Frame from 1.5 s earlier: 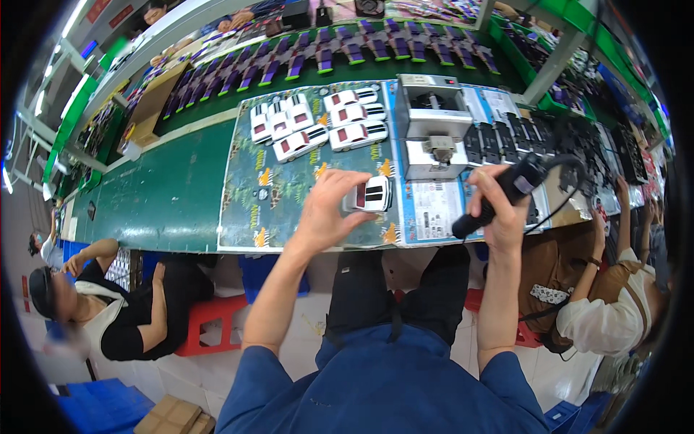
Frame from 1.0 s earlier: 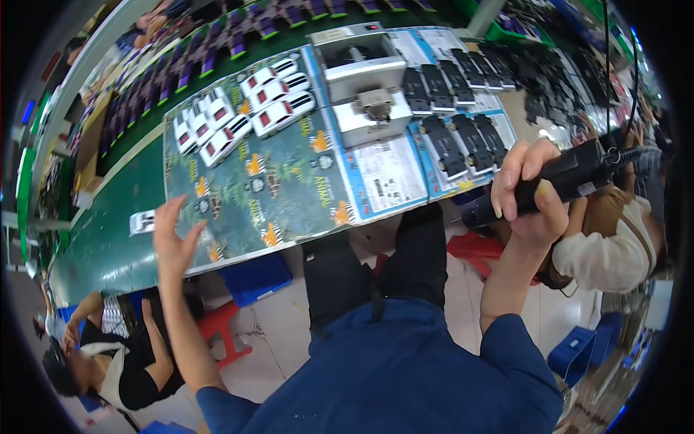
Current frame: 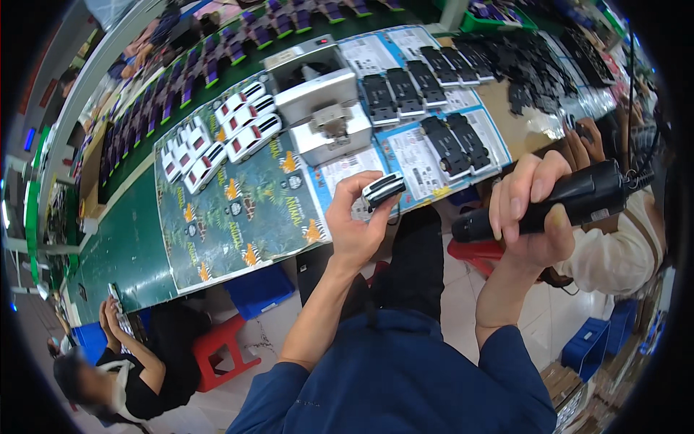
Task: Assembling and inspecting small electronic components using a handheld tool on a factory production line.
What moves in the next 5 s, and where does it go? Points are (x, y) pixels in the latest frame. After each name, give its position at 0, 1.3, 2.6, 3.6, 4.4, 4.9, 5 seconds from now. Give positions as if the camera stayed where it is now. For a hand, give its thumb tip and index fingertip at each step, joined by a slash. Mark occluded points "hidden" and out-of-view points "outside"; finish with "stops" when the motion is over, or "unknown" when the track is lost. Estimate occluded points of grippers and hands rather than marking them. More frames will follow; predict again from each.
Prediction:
black electric screwdriver: (548, 202) (291, 146) (349, 94) (299, 184) (294, 188) (440, 214) (474, 206)
white toy car with black base: (383, 191) (244, 221) (251, 217) (264, 217) (250, 223) (185, 230) (82, 275)
left hand: (393, 196)/(375, 183) (321, 204)/(319, 187) (315, 215)/(307, 184) (310, 205)/(306, 180) (298, 197)/(309, 186) (214, 244)/(184, 209) (218, 231)/(195, 210)
right hand: (555, 220)/(542, 193) (303, 128)/(306, 127) (338, 73)/(347, 73) (287, 181)/(302, 182) (289, 209)/(304, 201) (508, 214)/(484, 190) (535, 216)/(510, 192)

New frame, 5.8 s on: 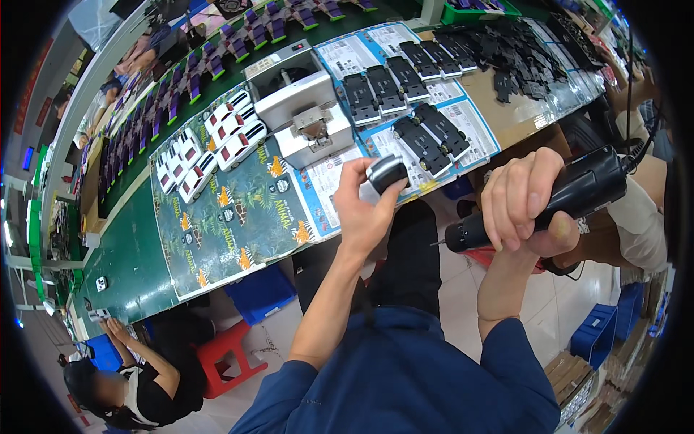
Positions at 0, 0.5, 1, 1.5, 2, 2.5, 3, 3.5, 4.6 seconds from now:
black electric screwdriver: (542, 201) (300, 98) (268, 114) (233, 166) (350, 64) (379, 37) (392, 46) stops
white toy car with black base: (386, 175) (287, 223) (281, 217) (282, 220) (284, 218) (283, 230) (284, 267) (298, 270) (301, 267)
left hand: (400, 181)/(379, 164) (296, 209)/(296, 197) (309, 207)/(303, 188) (315, 208)/(309, 193) (305, 204)/(307, 187) (307, 218)/(308, 199) (315, 257)/(313, 232) (322, 259)/(326, 237) (327, 259)/(328, 233)
right hand: (562, 235)/(541, 202) (293, 84)/(307, 86) (281, 91)/(293, 94) (260, 144)/(267, 141) (393, 6)/(383, 24) (403, 13)/(398, 15) (305, 236)/(304, 225) (310, 233)/(315, 230) (327, 243)/(322, 228)

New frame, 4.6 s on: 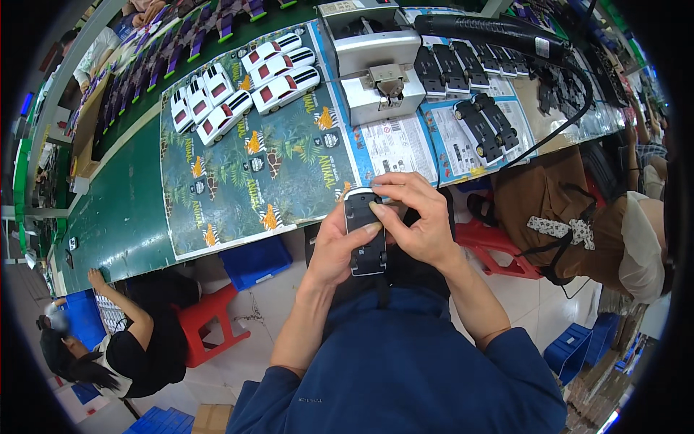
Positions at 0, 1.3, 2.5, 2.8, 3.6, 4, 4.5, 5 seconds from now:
black electric screwdriver: (493, 33) (493, 33) (493, 33) (493, 33) (493, 33) (493, 32) (509, 54) (447, 87)
white toy car with black base: (365, 232) (325, 187) (315, 177) (312, 178) (335, 185) (333, 186) (357, 181) (360, 188)
left hand: (375, 227)/(376, 200) (327, 171)/(325, 151) (321, 162)/(326, 149) (313, 160)/(317, 142) (338, 173)/(339, 156) (339, 177)/(337, 158) (363, 171)/(360, 151) (372, 179)/(370, 157)
right hand: (379, 210)/(378, 192) (389, 154)/(400, 126) unknown

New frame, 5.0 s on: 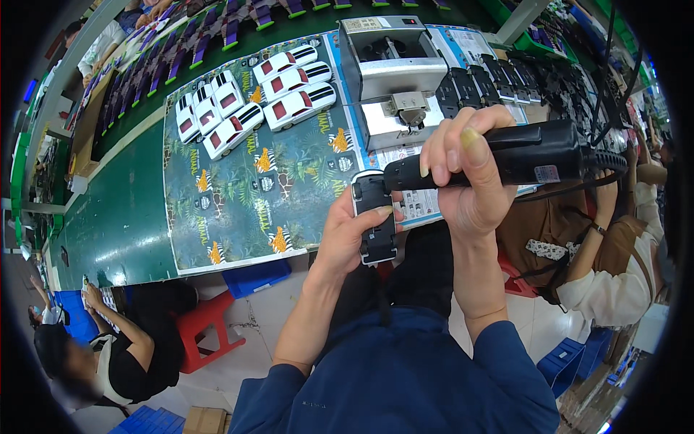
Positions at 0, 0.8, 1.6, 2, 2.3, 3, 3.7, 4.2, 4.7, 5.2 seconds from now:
black electric screwdriver: (497, 157) (498, 175) (494, 80) (416, 41) (514, 100) (503, 220) (482, 225) (489, 236) (513, 235) (492, 217)
white toy car with black base: (374, 217) (400, 226) (391, 215) (385, 233) (395, 239) (349, 223) (355, 223) (364, 219) (333, 242) (186, 229)
left hand: (387, 209)/(385, 185) (395, 221)/(394, 199) (369, 216)/(364, 179) (327, 204)/(332, 173) (339, 204)/(338, 159) (359, 194)/(350, 168) (356, 180)/(360, 169) (359, 179)/(370, 172) (283, 178)/(349, 163) (248, 231)/(229, 179)
right hand: (469, 141)/(469, 134) (396, 183)/(427, 172) (425, 56)/(438, 72) (370, 60)/(389, 58) (444, 67)/(449, 95) (444, 199)/(459, 191) (398, 223)/(427, 209) (392, 272)/(428, 238) (486, 235)/(486, 203) (506, 205)/(502, 187)

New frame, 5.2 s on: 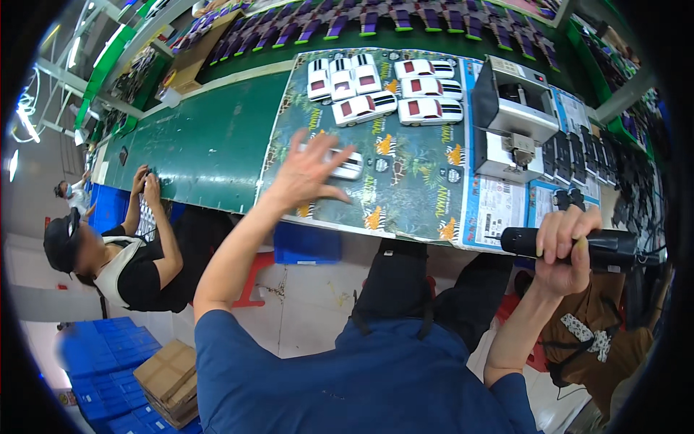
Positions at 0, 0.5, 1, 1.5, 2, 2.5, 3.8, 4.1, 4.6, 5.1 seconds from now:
black electric screwdriver: (573, 245) (608, 307) (629, 344) (632, 292) (605, 174) (598, 151) (556, 184) (553, 183) (615, 178) (577, 146)
white toy car with black base: (338, 164) (235, 155) (235, 155) (235, 155) (235, 155) (235, 155) hidden hidden hidden hidden
white toy car with black base: (562, 201) (562, 201) (564, 225) (494, 213) (448, 211) (467, 206) (483, 207) (485, 206) (486, 198) (483, 197)
left hand: (346, 200)/(349, 148) (488, 217)/(487, 200) (564, 231)/(547, 198) (486, 192)/(485, 179) (430, 178)/(444, 183) (460, 202)/(462, 196) (476, 213)/(479, 200) (477, 213)/(479, 200) (463, 204)/(465, 181) (456, 207)/(461, 179)
right hand: (579, 246)/(579, 234) (603, 335)/(612, 310) (610, 369)/(624, 347) (617, 289)/(621, 283) (582, 139)/(592, 135) (569, 116)/(577, 125) (500, 161)/(514, 167) (494, 164)/(510, 169) (604, 146)/(603, 151) (545, 124)/(551, 134)

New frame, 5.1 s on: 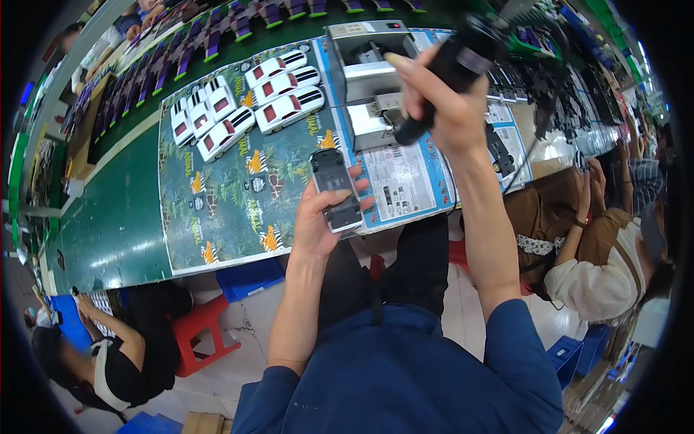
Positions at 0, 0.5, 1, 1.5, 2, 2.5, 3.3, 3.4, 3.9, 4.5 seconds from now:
black electric screwdriver: (450, 78) (437, 178) (425, 177) (461, 201) (537, 222) (593, 269) (524, 100) (502, 86) (456, 70) (428, 128)
white toy car with black base: (336, 191) (328, 202) (318, 195) (280, 210) (155, 219) (238, 251) (238, 251) (238, 251) hidden hidden
white toy car with black base: (499, 150) (499, 150) (499, 150) (499, 150) (499, 150) (475, 165) (341, 189) (331, 195) (334, 191) (342, 197)
left hand: (343, 195)/(343, 162) (348, 195)/(342, 160) (340, 174)/(355, 163) (331, 164)/(337, 153) (240, 206)/(217, 180) (475, 166)/(437, 143) (335, 165)/(346, 165) (332, 172)/(336, 167) (339, 174)/(343, 162) (356, 186)/(357, 169)
right hand: (396, 70)/(411, 79) (376, 186)/(393, 179) (347, 206)/(366, 192) (391, 228)/(415, 209) (534, 236)/(533, 213) (576, 297)/(590, 273) (504, 64)/(506, 64) (470, 49)/(477, 54) (395, 65)/(414, 72) (376, 109)/(390, 114)

